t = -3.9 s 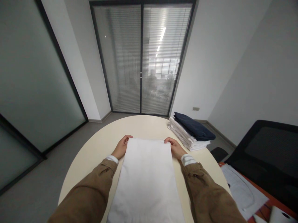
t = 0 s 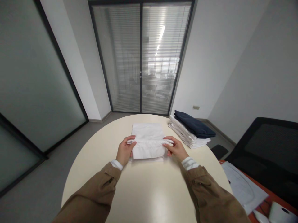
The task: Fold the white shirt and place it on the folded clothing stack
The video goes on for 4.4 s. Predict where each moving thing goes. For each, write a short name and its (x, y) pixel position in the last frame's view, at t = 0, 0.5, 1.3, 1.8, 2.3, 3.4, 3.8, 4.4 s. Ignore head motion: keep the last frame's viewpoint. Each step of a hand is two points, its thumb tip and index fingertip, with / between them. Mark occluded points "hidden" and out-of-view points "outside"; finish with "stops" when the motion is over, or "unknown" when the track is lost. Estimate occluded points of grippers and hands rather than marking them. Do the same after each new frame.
left hand: (137, 142)/(135, 139) (137, 144)/(137, 138) (138, 157)/(138, 158) (140, 151)/(140, 151) (140, 155)/(140, 156) (145, 163)/(147, 158) (145, 165)/(145, 161) (144, 162)/(148, 154)
right hand: (163, 144)/(163, 140) (164, 147)/(166, 143) (165, 159)/(166, 154) (164, 151)/(166, 149) (161, 156)/(160, 146) (161, 161)/(157, 157) (156, 161)/(152, 158) (155, 158)/(148, 152)

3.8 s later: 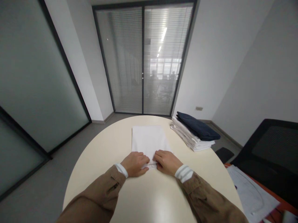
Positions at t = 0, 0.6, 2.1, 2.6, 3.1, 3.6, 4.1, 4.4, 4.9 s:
white shirt: (150, 144) (150, 144) (154, 142) (154, 142) (153, 143) (154, 143) (154, 163) (155, 172) (154, 181)
left hand: (147, 168)/(147, 164) (147, 166)/(151, 157) (138, 151)/(137, 147) (140, 149)/(138, 147) (140, 149)/(139, 149) (145, 164)/(147, 162) (147, 159)/(150, 154) (147, 176)/(154, 165) (133, 144)/(135, 138)
right hand: (159, 164)/(154, 161) (158, 162)/(151, 155) (156, 158)/(157, 145) unknown

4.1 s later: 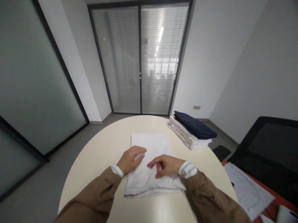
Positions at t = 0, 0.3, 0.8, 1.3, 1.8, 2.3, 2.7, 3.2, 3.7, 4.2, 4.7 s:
white shirt: (151, 162) (153, 172) (152, 180) (152, 181) (152, 182) (151, 181) (151, 180) (151, 177) (150, 165) (151, 162) (153, 159)
left hand: (144, 159)/(147, 154) (144, 176)/(151, 165) (130, 144)/(133, 138) (132, 145)/(133, 141) (133, 144)/(133, 143) (130, 147)/(130, 147) (130, 143)/(130, 143) (133, 141)/(134, 139) (138, 146)/(137, 141) (138, 150)/(138, 142) (138, 151)/(138, 143)
right hand: (157, 182)/(148, 167) (156, 164)/(150, 159) (162, 149)/(159, 144) (169, 146)/(165, 141) (169, 147)/(167, 145) (168, 144)/(166, 142) (166, 141)/(164, 139) (163, 144)/(161, 141) (164, 152)/(161, 142) (165, 154)/(162, 142) (166, 152)/(163, 145)

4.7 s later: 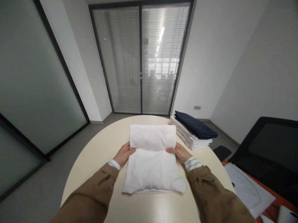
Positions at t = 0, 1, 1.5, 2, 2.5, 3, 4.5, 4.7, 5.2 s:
left hand: (138, 150)/(138, 142) (138, 152)/(139, 146) (135, 150)/(133, 148) (135, 144)/(134, 141) (135, 144)/(134, 140) (151, 165)/(153, 151) (148, 160)/(150, 148) (149, 162)/(152, 149) (147, 156)/(146, 145)
right hand: (166, 152)/(163, 144) (168, 150)/(165, 145) (169, 151)/(173, 152) (169, 150)/(169, 149) (167, 154)/(163, 145) (162, 145)/(159, 143) (167, 146)/(164, 144) (171, 144)/(167, 145) (157, 154)/(158, 143)

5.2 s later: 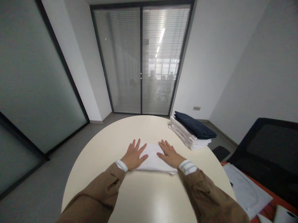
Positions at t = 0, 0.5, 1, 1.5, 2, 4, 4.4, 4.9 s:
white shirt: (152, 158) (150, 157) (150, 153) (149, 154) (169, 129) hidden (193, 124) (193, 124)
left hand: (147, 156)/(146, 144) (137, 146)/(133, 139) (134, 139)/(131, 134) (132, 137)/(134, 135) (136, 142)/(138, 141) (139, 148)/(140, 144) (140, 150)/(143, 147) (145, 154)/(146, 145)
right hand: (157, 153)/(158, 143) (160, 152)/(163, 141) (163, 148)/(162, 141) (164, 152)/(159, 146) (182, 132)/(181, 127) unknown

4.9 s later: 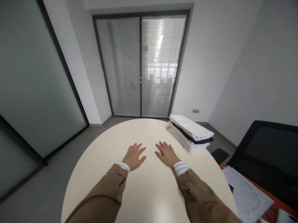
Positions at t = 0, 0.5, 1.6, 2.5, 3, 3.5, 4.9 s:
white shirt: (191, 128) (191, 128) (191, 128) (158, 133) (149, 151) (147, 154) (61, 93)
folded navy garment: (190, 137) (190, 137) (190, 137) (190, 137) (190, 137) (190, 137) (191, 126)
left hand: (145, 157)/(146, 148) (145, 156)/(145, 148) (144, 156)/(145, 148) (140, 147)/(141, 139) (135, 143)/(136, 139) (131, 143)/(132, 142) (86, 96)/(82, 96)

